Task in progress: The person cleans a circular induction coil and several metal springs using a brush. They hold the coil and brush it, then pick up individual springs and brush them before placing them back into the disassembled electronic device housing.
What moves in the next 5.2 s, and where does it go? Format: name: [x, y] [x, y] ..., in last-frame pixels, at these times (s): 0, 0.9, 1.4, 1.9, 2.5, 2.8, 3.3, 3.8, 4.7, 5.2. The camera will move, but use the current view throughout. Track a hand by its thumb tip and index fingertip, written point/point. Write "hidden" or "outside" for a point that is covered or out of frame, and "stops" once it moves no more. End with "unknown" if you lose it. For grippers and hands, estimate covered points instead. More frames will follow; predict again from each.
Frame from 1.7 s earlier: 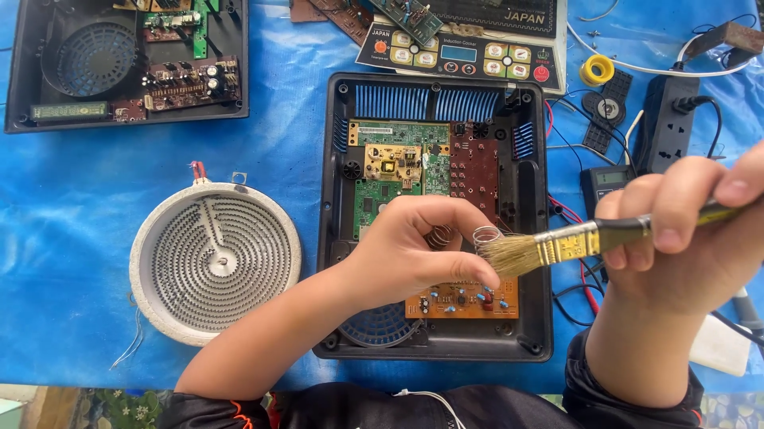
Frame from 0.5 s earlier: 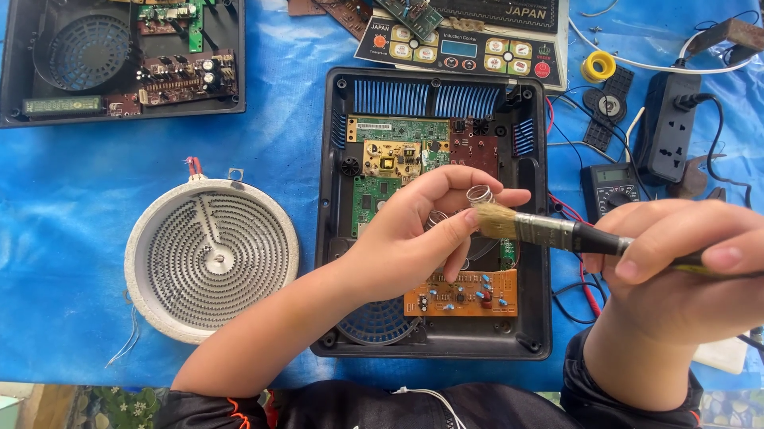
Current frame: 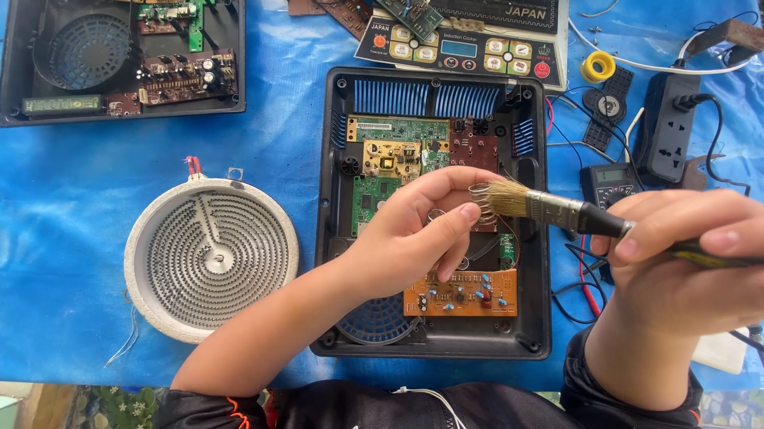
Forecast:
paintbrush with black handle: [597, 222] [627, 216] [613, 215] [617, 210] [615, 216] [606, 210] [609, 218] [621, 215] [592, 228] [612, 209]
metal coil spring: [482, 200] [492, 218] [487, 211] [481, 198] [496, 208] [481, 203] [484, 201] [489, 204] [485, 199] [491, 206]
left hand: [470, 213]/[501, 181] [485, 231]/[517, 191] [480, 228]/[506, 203] [477, 208]/[498, 181] [476, 218]/[505, 195] [472, 216]/[489, 184] [473, 211]/[496, 182] [475, 215]/[502, 186] [481, 223]/[492, 188] [482, 224]/[502, 189]
right hand: outside/[716, 242] outside/[754, 201] outside/[736, 194] outside/[742, 206] outside/[736, 197] outside/[729, 211] outside/[732, 226] outside/[744, 216] outside/[710, 260] outside/[734, 205]

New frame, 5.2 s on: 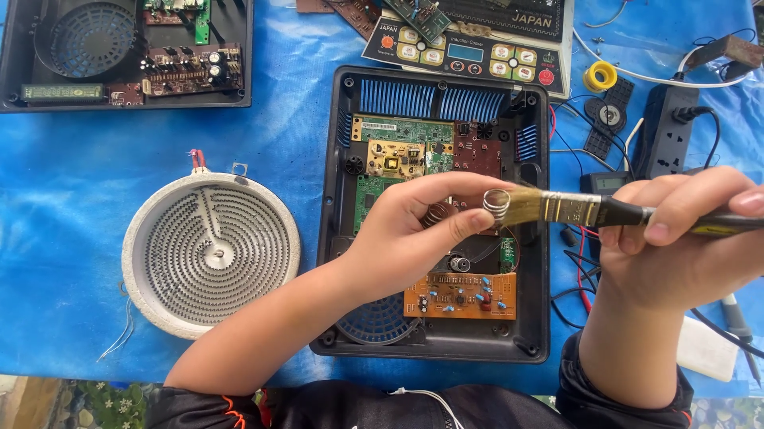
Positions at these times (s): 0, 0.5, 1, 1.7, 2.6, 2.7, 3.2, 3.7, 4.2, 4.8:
paintbrush with black handle: [615, 212] [580, 226] [607, 225] [597, 216] [616, 206] [605, 215] [580, 220] [591, 224] [606, 221] [614, 224]
metal coil spring: [497, 206] [491, 201] [491, 197] [482, 196] [481, 196] [483, 199] [476, 200] [478, 200] [493, 208] [491, 211]
metal coil spring: [434, 216] [433, 216] [431, 217] [427, 211] [422, 213] [421, 219] [413, 214] [416, 214] [434, 222] [432, 222]
left hand: [488, 224]/[508, 190] [486, 220]/[489, 184] [480, 216]/[503, 185] [473, 208]/[493, 179] [478, 218]/[485, 186] [484, 224]/[482, 186] [486, 225]/[468, 201] [484, 230]/[478, 200] [482, 230]/[504, 204] [480, 225]/[503, 201]
right hand: outside/[734, 209] [759, 296]/[687, 260] outside/[730, 225] outside/[713, 230] outside/[729, 227] outside/[717, 236] [760, 258]/[682, 248] outside/[716, 249] outside/[726, 216] outside/[740, 233]

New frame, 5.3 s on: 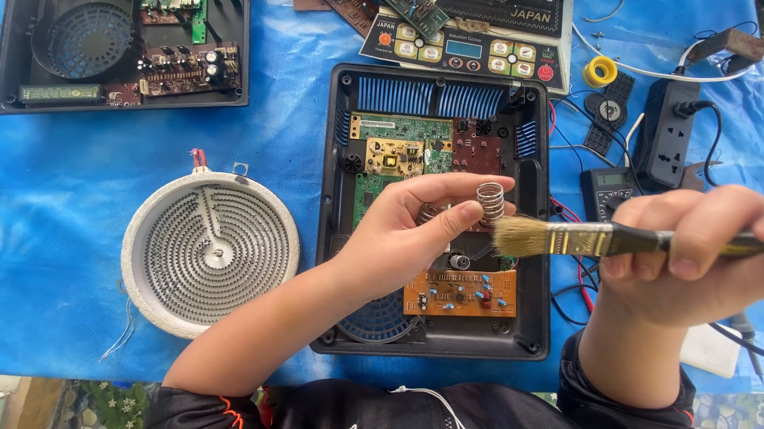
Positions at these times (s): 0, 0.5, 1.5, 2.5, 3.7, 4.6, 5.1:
paintbrush with black handle: [628, 240] [612, 215] [600, 213] [606, 223] [561, 203] [513, 156] [519, 155]
metal coil spring: [491, 203] [489, 206] [486, 202] [479, 212] [500, 189] [475, 133] [484, 129]
metal coil spring: [430, 214] [431, 216] [427, 215] [434, 224] [406, 210] hidden hidden
left hand: [481, 215]/[506, 183] [479, 218]/[504, 191] [475, 214]/[496, 181] [482, 226]/[510, 182] [463, 200]/[448, 175] [309, 317]/[320, 290] [340, 366]/[347, 338]
right hand: outside/[751, 233] [761, 219]/[731, 211] [752, 234]/[711, 226] [761, 246]/[722, 240] [508, 214]/[516, 175] [492, 148]/[481, 121] [506, 141]/[495, 108]

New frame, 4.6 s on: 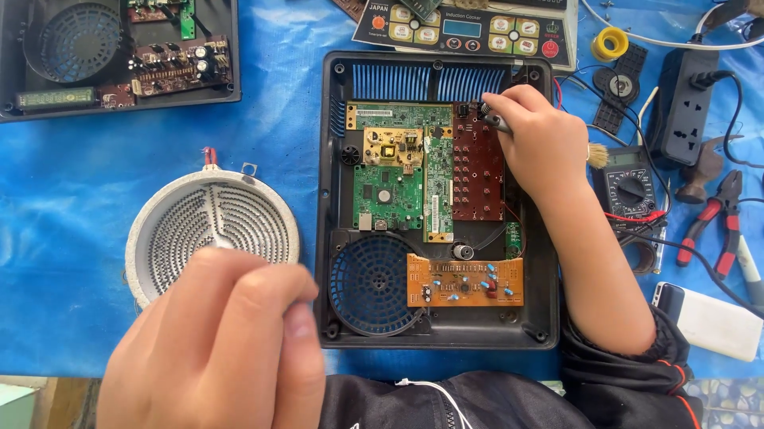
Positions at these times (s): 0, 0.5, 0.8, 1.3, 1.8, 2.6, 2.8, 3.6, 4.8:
paintbrush with black handle: [525, 133] [531, 133] [587, 232] [518, 237] [512, 241] [504, 233] [506, 234] [494, 237] [496, 240]
metal coil spring: hidden hidden hidden [416, 234] [417, 229] [419, 231] [422, 230] [410, 234] [403, 219]
left hand: [296, 323]/[305, 295] [331, 370]/[337, 342] [412, 283]/[438, 243] [421, 249]/[427, 201] [416, 244]/[434, 211] [411, 242]/[423, 222] [413, 247]/[425, 223] [418, 251]/[421, 228] [404, 239]/[413, 200]
right hand: [502, 125]/[489, 97] [517, 118]/[504, 82] [567, 191]/[546, 173] [608, 234]/[551, 256] [598, 228]/[547, 253] [579, 205]/[542, 231] [575, 204]/[542, 229] [556, 223]/[525, 247] [509, 248]/[506, 240]

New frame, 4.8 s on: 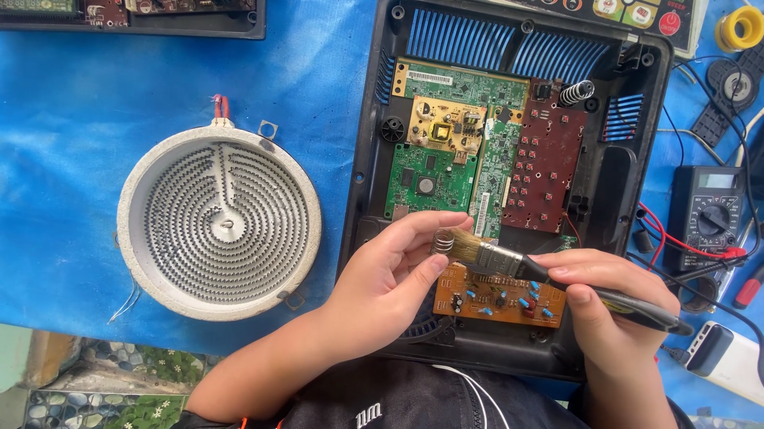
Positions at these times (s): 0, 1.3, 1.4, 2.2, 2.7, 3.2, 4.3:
paintbrush with black handle: [547, 275] [562, 281] [560, 277] [555, 274] [553, 274] [549, 275] [559, 271]
metal coil spring: [443, 243] [458, 261] [458, 258] [451, 256] [450, 254] [446, 251] [462, 254]
left hand: [441, 269]/[461, 221] [450, 280]/[480, 245] [451, 279]/[483, 240] [440, 268]/[472, 243] [440, 262]/[476, 239] [446, 270]/[472, 240] [450, 267]/[462, 235]
right hand: [562, 290]/[559, 279] [604, 283]/[585, 275] [602, 280]/[583, 272] [588, 278]/[580, 271] [583, 282]/[576, 276] [572, 285]/[566, 276] [592, 280]/[583, 273]

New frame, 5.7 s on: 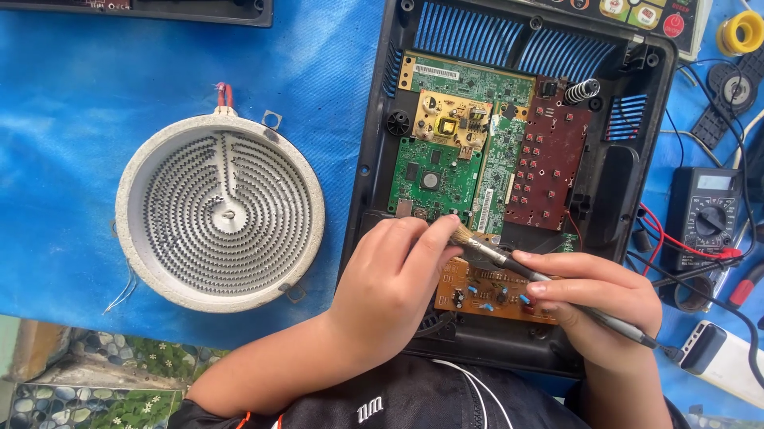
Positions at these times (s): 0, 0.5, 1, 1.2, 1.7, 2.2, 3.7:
paintbrush with black handle: [537, 278] [536, 283] [543, 285] [547, 286] [548, 289] [568, 283] [667, 304]
left hand: [453, 250]/[455, 215] [450, 249]/[451, 216] [448, 260]/[457, 225] [444, 259]/[454, 225] [465, 268]/[467, 232] [465, 281]/[469, 242] [474, 307]/[492, 268]
right hand: [533, 309]/[534, 291] [532, 309]/[535, 301] [541, 310]/[542, 301] [554, 310]/[557, 302] [546, 313]/[546, 300] [603, 291]/[590, 282] [581, 361]/[597, 370]

